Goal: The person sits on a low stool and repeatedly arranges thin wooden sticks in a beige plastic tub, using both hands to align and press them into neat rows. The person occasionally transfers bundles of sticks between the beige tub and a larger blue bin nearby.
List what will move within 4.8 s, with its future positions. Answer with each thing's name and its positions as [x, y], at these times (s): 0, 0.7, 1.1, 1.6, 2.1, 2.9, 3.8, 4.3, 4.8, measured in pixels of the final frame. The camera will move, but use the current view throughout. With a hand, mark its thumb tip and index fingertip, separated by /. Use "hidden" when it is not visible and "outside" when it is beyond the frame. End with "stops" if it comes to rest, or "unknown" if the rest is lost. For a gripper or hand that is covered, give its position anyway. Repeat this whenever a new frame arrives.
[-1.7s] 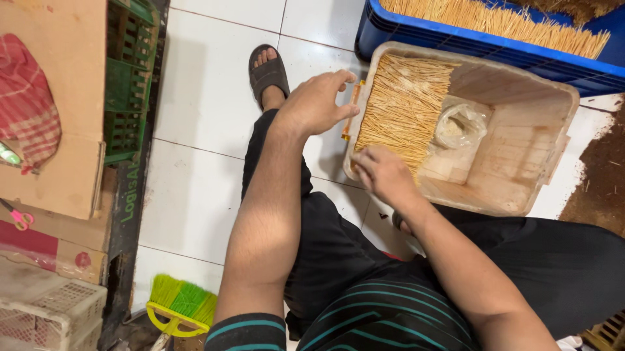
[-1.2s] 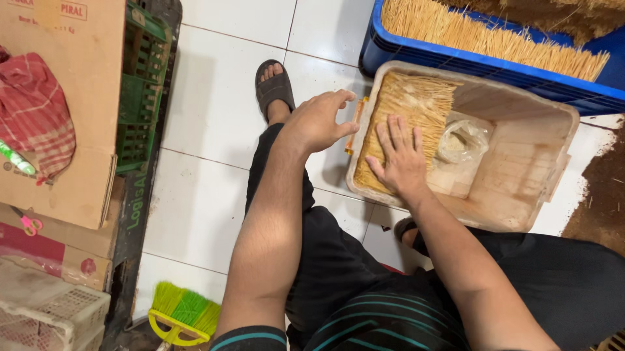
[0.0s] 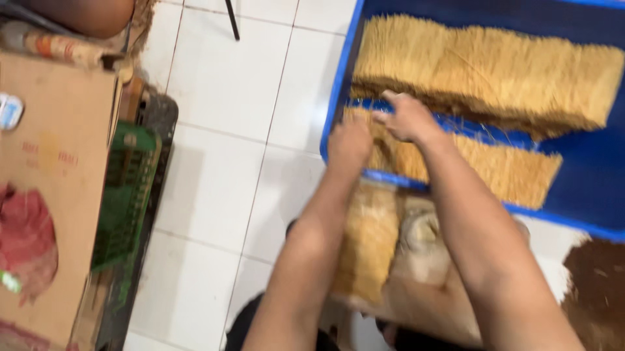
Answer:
bundle of thin wooden sticks: [365, 135] [369, 147] [368, 153] [370, 156] [369, 153] [366, 145] [441, 117] [368, 228] [348, 239]
left hand: [363, 125]/[357, 116] [374, 139]/[337, 124] [374, 144]/[339, 137] [374, 136]/[339, 136] [373, 126]/[338, 133] [374, 119]/[345, 132] [442, 110]/[400, 93] [360, 223]/[349, 219] [346, 238]/[343, 232]
right hand: [373, 114]/[386, 90] [401, 130]/[406, 135] [376, 153]/[378, 157] [372, 156]/[385, 164] [368, 148]/[378, 158] [369, 135]/[378, 151] [432, 127]/[436, 106] [367, 232]/[363, 201] [350, 206]/[354, 174]

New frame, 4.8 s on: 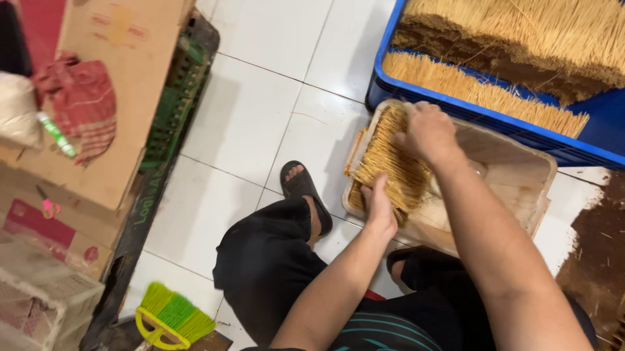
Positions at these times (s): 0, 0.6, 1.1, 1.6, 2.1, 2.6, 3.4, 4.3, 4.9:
bundle of thin wooden sticks: [393, 161] [418, 151] [414, 160] [412, 163] [416, 162] [415, 167] [423, 170] [415, 170] [414, 165]
left hand: [382, 174]/[376, 176] [378, 189]/[379, 189] [402, 228]/[396, 215] [407, 222]/[407, 214] [387, 182]/[371, 159] [406, 144]/[394, 123] [411, 122]/[404, 104] [393, 156]/[387, 137] [379, 179]/[367, 157]
right hand: [394, 140]/[404, 111] [396, 197]/[396, 193] [414, 175]/[417, 163] [418, 168]/[418, 160] [419, 165]/[419, 159] [430, 134]/[440, 120] [499, 144]/[486, 143] [462, 169]/[440, 163] [454, 189]/[435, 183]

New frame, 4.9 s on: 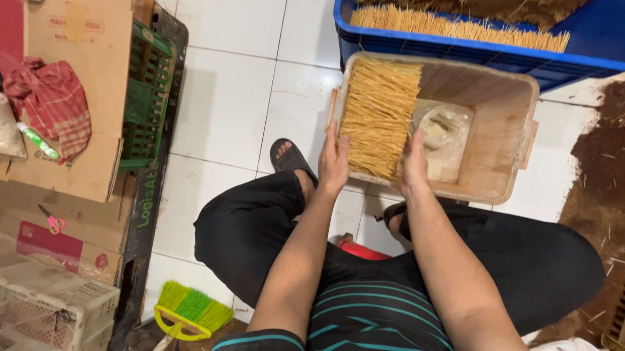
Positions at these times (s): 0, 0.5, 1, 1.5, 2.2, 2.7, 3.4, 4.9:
clear plastic bag of white powder: [441, 128] [441, 128] [441, 128] [441, 128] [441, 128] [441, 128] [441, 128] [415, 145]
left hand: [345, 135]/[332, 120] [331, 137]/[324, 123] [352, 147]/[336, 128] [348, 145]/[334, 125] [356, 131]/[339, 112] [358, 113]/[345, 96] [366, 76]/[356, 61] [392, 84]/[385, 61]
right hand: [422, 132]/[406, 134] [363, 174]/[365, 169] [376, 155]/[373, 144] [374, 147]/[375, 137] [348, 142]/[359, 116] [367, 100]/[382, 76] [371, 98]/[377, 76] [409, 150]/[408, 150]

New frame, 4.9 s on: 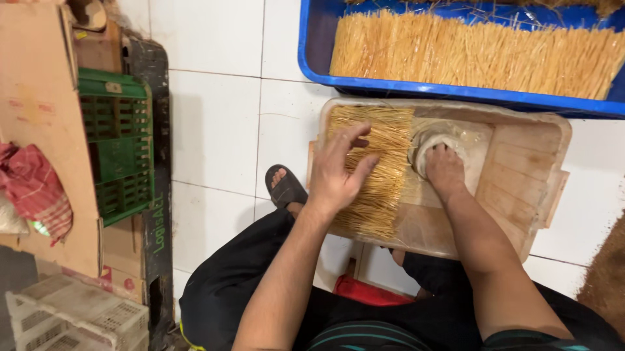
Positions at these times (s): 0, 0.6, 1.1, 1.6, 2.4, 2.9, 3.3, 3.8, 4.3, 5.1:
clear plastic bag of white powder: [439, 149] [443, 150] [445, 150] [439, 156] [431, 161] [438, 162] [435, 167] [440, 156] [447, 162] [426, 191]
left hand: [377, 156]/[367, 123] [369, 200]/[358, 167] [373, 209]/[360, 170] [373, 210]/[360, 171] [375, 211]/[360, 170] [378, 215]/[365, 173] [379, 218]/[365, 174] [378, 217]/[366, 174] [379, 219]/[369, 174] [378, 249]/[380, 227]
right hand: [431, 157]/[432, 155] [445, 151]/[446, 146] [438, 153]/[438, 152] [436, 163]/[434, 161] [418, 166]/[418, 163] [431, 165]/[433, 163] [428, 179]/[428, 179] [439, 155]/[434, 150] [441, 163]/[439, 155] [444, 167]/[435, 156]

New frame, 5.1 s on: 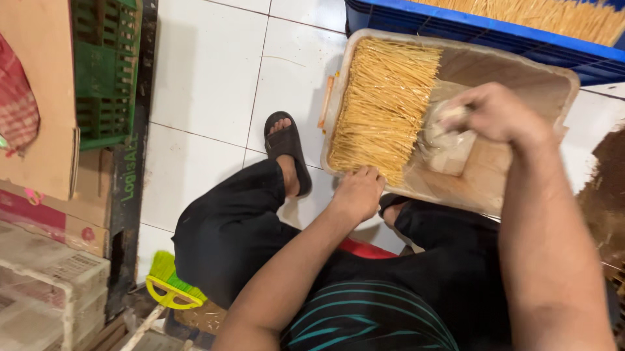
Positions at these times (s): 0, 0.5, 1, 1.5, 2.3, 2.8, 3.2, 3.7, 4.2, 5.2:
left hand: [376, 203]/[379, 183] [378, 201]/[392, 179] [381, 207]/[394, 180] [384, 209]/[390, 187] [383, 211]/[396, 181] [385, 216]/[394, 187] [386, 219]/[392, 192] [392, 215]/[391, 196] [391, 211]/[397, 196] [387, 210]/[398, 193]
right hand: [450, 125]/[443, 115] [408, 157]/[397, 156] [389, 154]/[390, 150] [376, 131]/[375, 131] [404, 108]/[397, 108] [425, 115]/[427, 119] [454, 117]/[461, 115] [439, 138]/[437, 135] [456, 125]/[453, 122] [403, 104]/[404, 100]

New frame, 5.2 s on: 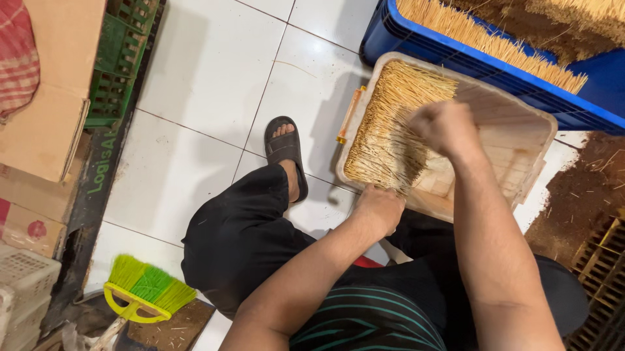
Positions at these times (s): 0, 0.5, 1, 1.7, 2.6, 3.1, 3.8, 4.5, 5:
clear plastic bag of white powder: hidden hidden hidden [430, 153] [438, 151] [444, 150] stops
left hand: [386, 220]/[395, 204] [386, 220]/[393, 207] [386, 225]/[393, 208] [399, 237]/[402, 215] [401, 88]/[390, 69] [401, 82]/[390, 64] [385, 97]/[374, 77] [369, 132]/[362, 110] [360, 138]/[351, 118]
right hand: [415, 123]/[414, 119] [395, 114]/[394, 108] [426, 116]/[414, 105] [413, 163]/[415, 159] [439, 84]/[433, 76] [444, 76]/[442, 78] [457, 120]/[438, 142] [444, 146]/[419, 139] [444, 150]/[429, 141]

